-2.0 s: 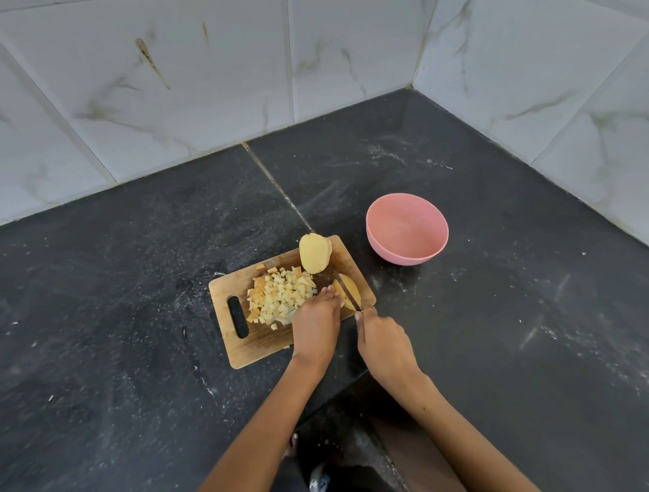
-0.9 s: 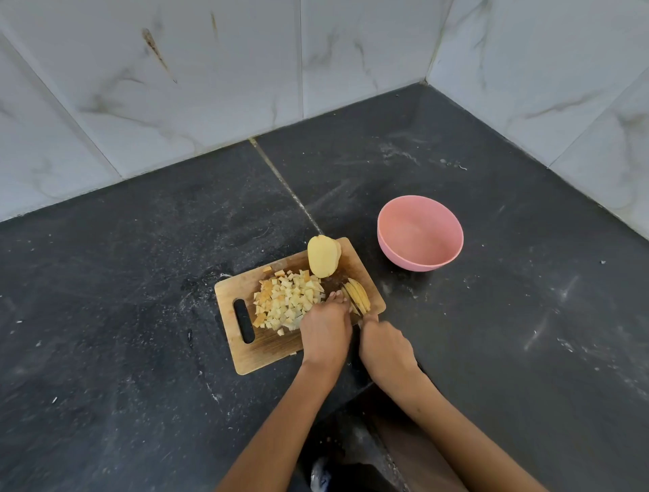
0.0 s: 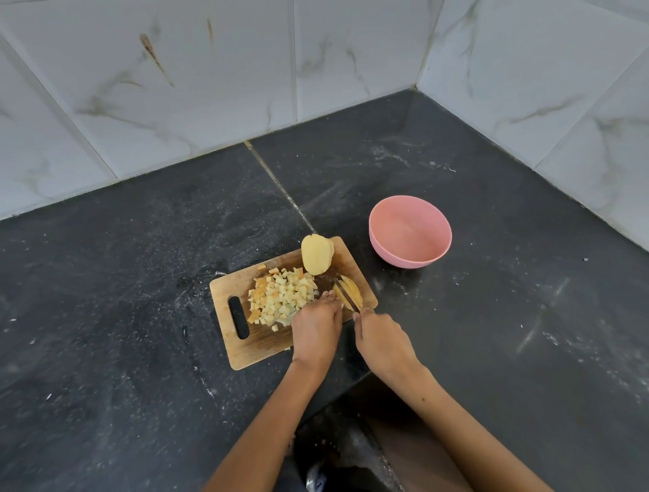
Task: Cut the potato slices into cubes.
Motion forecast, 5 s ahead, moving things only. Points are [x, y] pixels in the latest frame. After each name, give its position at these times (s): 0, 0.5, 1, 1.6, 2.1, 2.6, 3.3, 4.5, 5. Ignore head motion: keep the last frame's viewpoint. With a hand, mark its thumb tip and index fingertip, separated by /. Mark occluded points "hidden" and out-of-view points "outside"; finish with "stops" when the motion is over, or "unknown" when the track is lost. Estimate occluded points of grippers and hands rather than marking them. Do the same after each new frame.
knife with yellow-green handle: [356, 309] [352, 311] [348, 312] [364, 329] [359, 319] [384, 336] [390, 313] [367, 303] [371, 318]
left hand: [338, 314]/[342, 317] [337, 309]/[340, 313] [337, 302]/[342, 298] [340, 298]/[342, 296] [336, 289]/[339, 288] [336, 285]/[349, 272] [342, 297]/[346, 275] [342, 311]/[348, 294] [346, 310]/[349, 296]
right hand: [351, 312]/[358, 319] [356, 321]/[360, 311] [356, 323]/[356, 310] [370, 341]/[372, 340] [360, 326]/[367, 327] [382, 343]/[390, 363] [387, 317]/[387, 338] [363, 305]/[366, 317] [369, 323]/[376, 330]

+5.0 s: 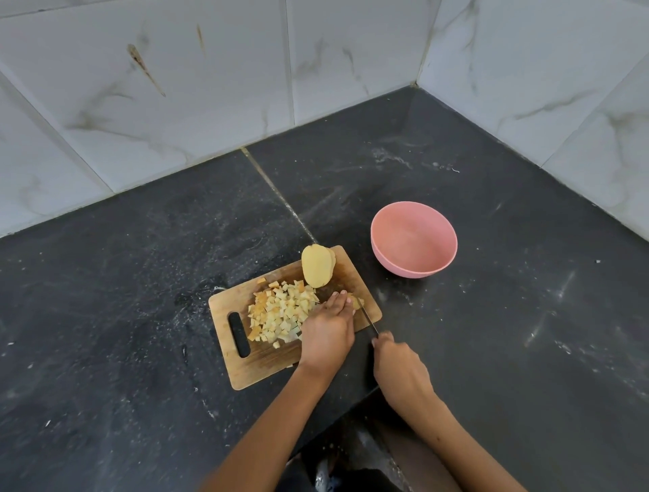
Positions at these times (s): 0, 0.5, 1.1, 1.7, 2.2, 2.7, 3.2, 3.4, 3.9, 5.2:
knife with yellow-green handle: [375, 331] [375, 321] [367, 319] [377, 328] [355, 311] [376, 344] [359, 319] [354, 314] [373, 344] [362, 332]
left hand: [349, 322]/[352, 308] [350, 317]/[353, 305] [348, 318]/[353, 308] [348, 319]/[347, 301] [342, 328]/[348, 310] [346, 323]/[350, 311] [340, 325]/[340, 311] [341, 322]/[341, 313] [341, 321]/[342, 314] [337, 325]/[343, 319]
right hand: [373, 337]/[380, 343] [368, 321]/[371, 335] [365, 320]/[372, 323] [371, 327]/[375, 340] [356, 316]/[357, 318] [374, 351]/[383, 360] [356, 321]/[361, 335] [354, 319]/[358, 326] [370, 348]/[380, 358] [359, 337]/[366, 344]

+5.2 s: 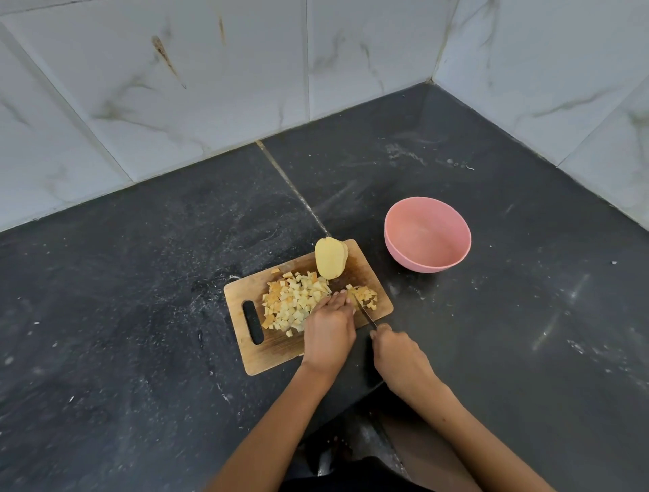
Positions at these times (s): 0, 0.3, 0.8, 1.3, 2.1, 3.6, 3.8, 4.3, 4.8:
knife with yellow-green handle: [373, 325] [388, 338] [364, 315] [363, 314] [377, 335] [365, 324] [372, 332] [398, 314] [349, 265]
potato slice with brownish skin: [361, 297] [361, 297] [361, 297] [361, 297] [361, 297] [361, 297] [361, 297] [361, 297] [341, 295]
left hand: [349, 317]/[355, 311] [348, 315]/[352, 307] [345, 320]/[350, 308] [345, 323]/[350, 308] [346, 320]/[351, 310] [345, 308]/[347, 310] [343, 306]/[345, 310] [337, 304]/[343, 301] [319, 302]/[329, 287]
right hand: [371, 329]/[377, 337] [385, 340]/[391, 355] [361, 317]/[365, 329] [361, 315]/[365, 323] [376, 339]/[383, 346] [364, 327]/[371, 331] [370, 334]/[377, 339] [383, 330]/[398, 336] [336, 299]/[346, 277]

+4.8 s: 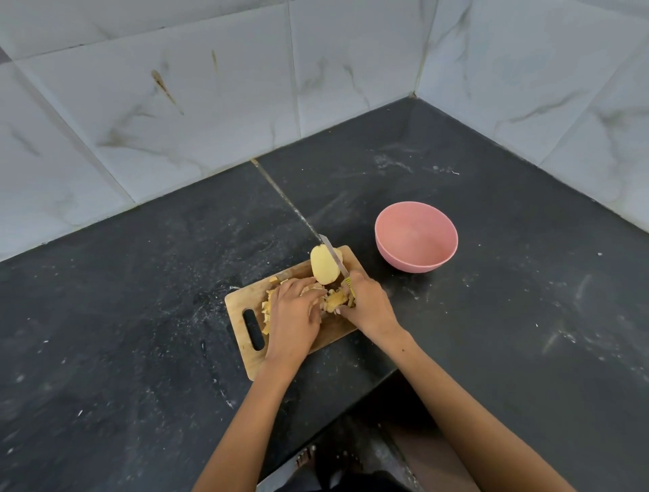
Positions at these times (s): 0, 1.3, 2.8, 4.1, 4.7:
knife with yellow-green handle: [343, 269] [351, 270] [356, 273] [382, 280] [391, 307]
pale yellow oval potato slice: [324, 264] [324, 264] [324, 250] [361, 297] [363, 296]
left hand: [316, 306]/[324, 291] [308, 301]/[313, 289] [326, 253]/[319, 248] [294, 281]/[299, 279] [373, 312]/[365, 286]
right hand: [333, 303]/[341, 281] [348, 288]/[348, 281] [348, 298]/[347, 289] [371, 303]/[379, 291] [385, 308]/[387, 313]

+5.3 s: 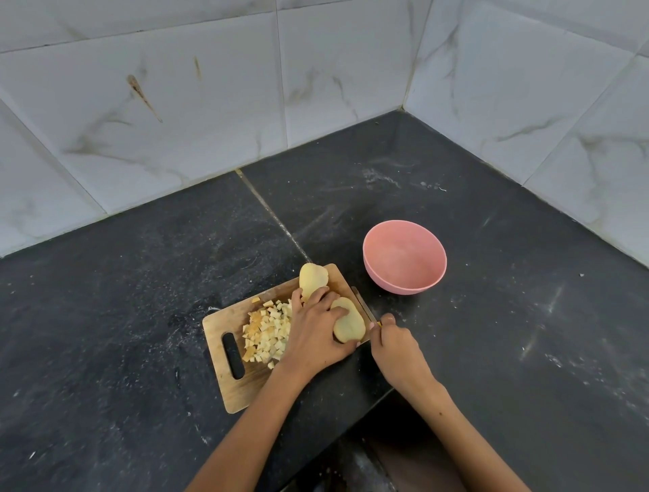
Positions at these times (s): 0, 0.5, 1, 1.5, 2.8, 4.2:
knife with yellow-green handle: [373, 320] [364, 322] [388, 345] [360, 320] [358, 328] [358, 338]
left hand: [362, 340]/[350, 311] [360, 332]/[350, 306] [360, 331]/[350, 307] [356, 332]/[350, 314] [346, 343]/[342, 334] [340, 345]/[340, 344]
right hand: [369, 323]/[373, 324] [361, 334]/[369, 319] [386, 351]/[392, 359] [364, 334]/[366, 320] [363, 343]/[365, 331] [365, 351]/[366, 341]

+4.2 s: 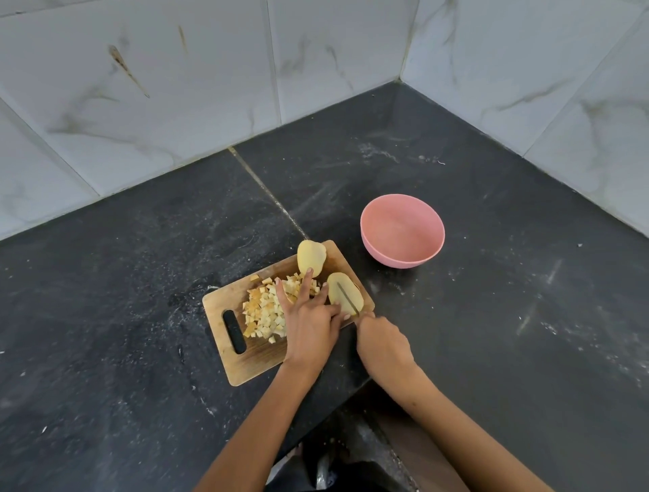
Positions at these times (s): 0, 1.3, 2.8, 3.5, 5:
knife with yellow-green handle: [357, 311] [350, 304] [370, 340] [349, 310] [405, 356]
left hand: [339, 319]/[340, 317] [331, 317]/[334, 318] [334, 315]/[335, 317] [334, 315]/[337, 314] [341, 309]/[358, 290]
right hand: [364, 324]/[366, 315] [352, 317]/[355, 305] [373, 350]/[378, 353] [349, 317]/[351, 318] [404, 357]/[412, 385]

